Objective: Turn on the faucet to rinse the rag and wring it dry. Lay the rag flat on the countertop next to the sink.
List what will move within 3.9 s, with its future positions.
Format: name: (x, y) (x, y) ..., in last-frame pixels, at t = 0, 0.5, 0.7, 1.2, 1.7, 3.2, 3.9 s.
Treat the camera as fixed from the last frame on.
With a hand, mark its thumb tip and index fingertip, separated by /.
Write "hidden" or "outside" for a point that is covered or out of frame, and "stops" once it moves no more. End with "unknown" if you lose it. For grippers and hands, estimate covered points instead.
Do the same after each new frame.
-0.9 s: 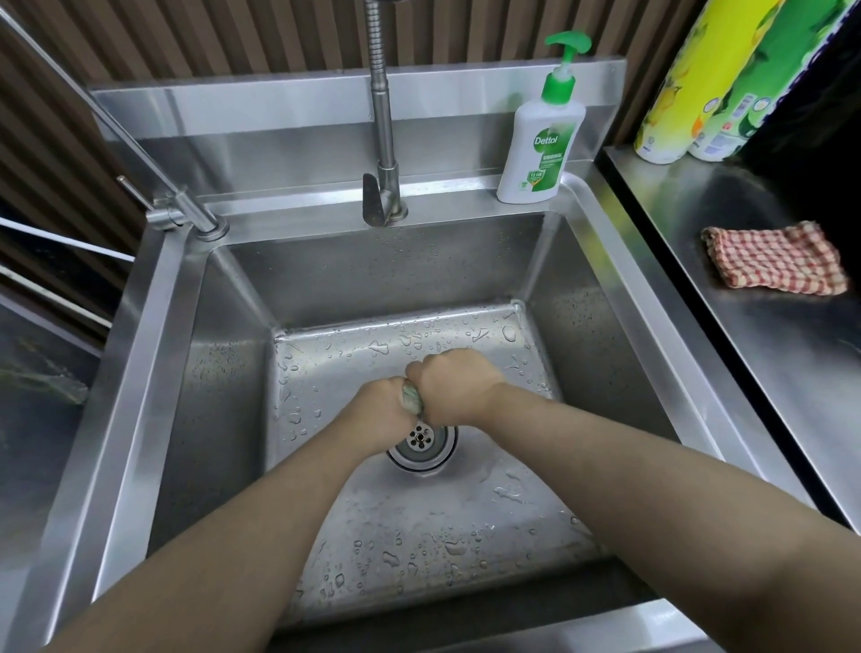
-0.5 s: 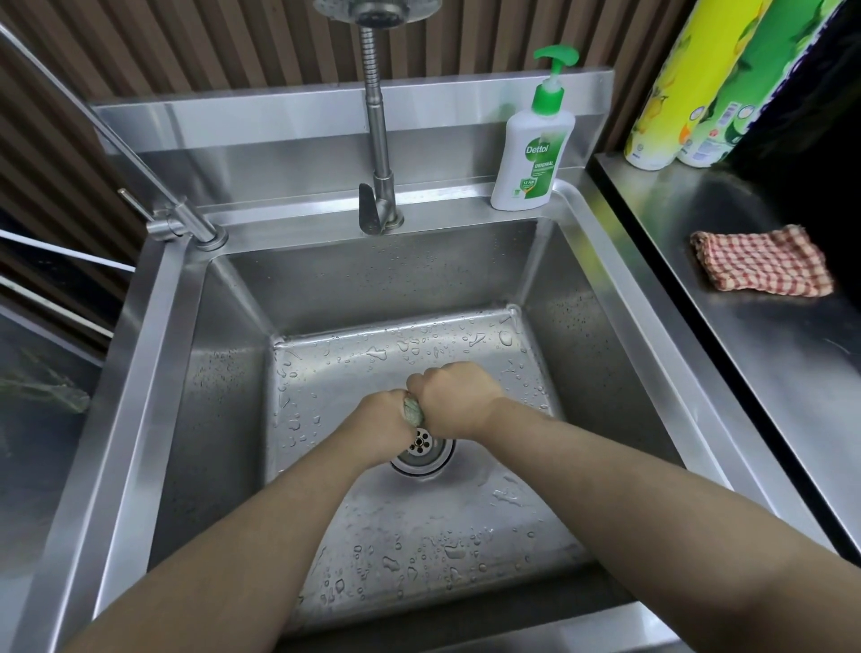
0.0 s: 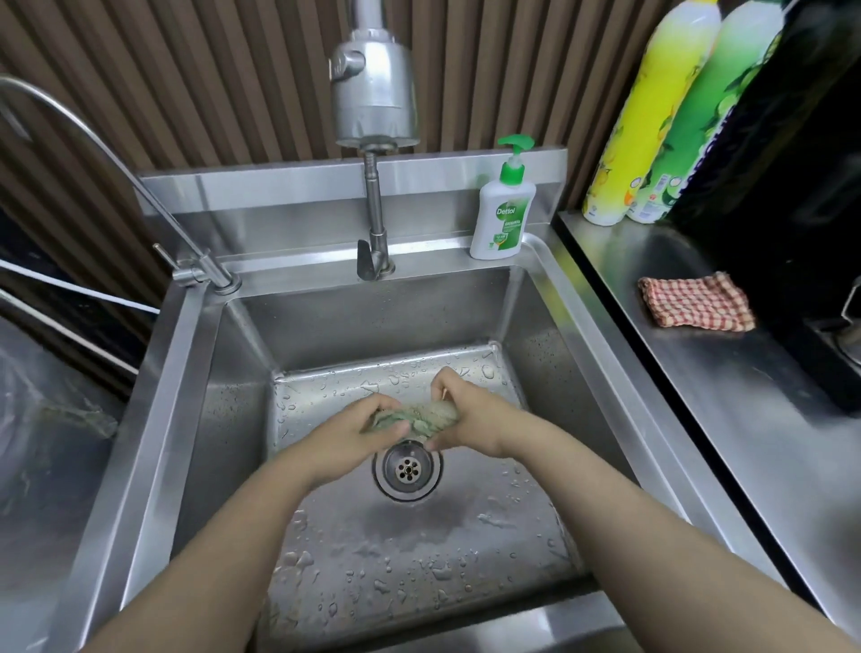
green rag: (416, 420) (421, 386) (410, 387) (441, 378) (551, 370) (798, 439) (801, 446)
left hand: (413, 424)/(408, 416) (408, 373)/(396, 375) (392, 323)/(387, 351) (465, 322)/(447, 314) (520, 327)/(533, 309) (719, 316)/(703, 315) (808, 417)/(808, 390)
right hand: (423, 445)/(437, 403) (456, 355)/(459, 381) (434, 395)/(442, 373) (450, 363)/(464, 352) (595, 316)/(601, 314) outside (858, 468)/outside

